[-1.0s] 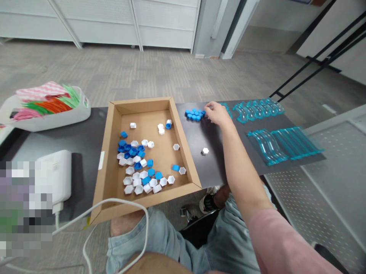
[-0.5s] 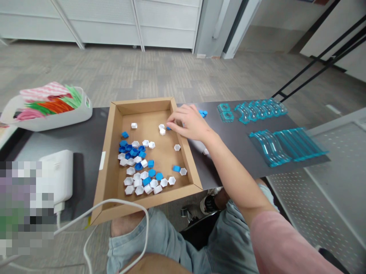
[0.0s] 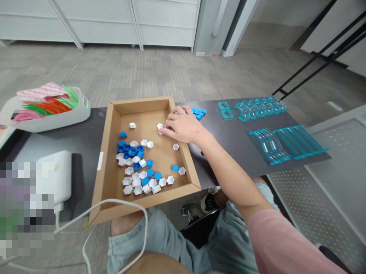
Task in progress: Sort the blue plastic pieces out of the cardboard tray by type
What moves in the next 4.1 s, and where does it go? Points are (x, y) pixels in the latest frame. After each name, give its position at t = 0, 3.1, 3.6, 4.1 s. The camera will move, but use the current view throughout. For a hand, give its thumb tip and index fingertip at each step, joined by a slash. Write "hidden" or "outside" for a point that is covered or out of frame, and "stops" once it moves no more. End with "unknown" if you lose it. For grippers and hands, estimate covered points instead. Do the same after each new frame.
left hand: (139, 202)/(145, 184) (135, 209)/(138, 200) unknown
right hand: (158, 129)/(165, 131) (206, 120)/(203, 118) (208, 120)/(204, 117) (206, 122)/(202, 115)

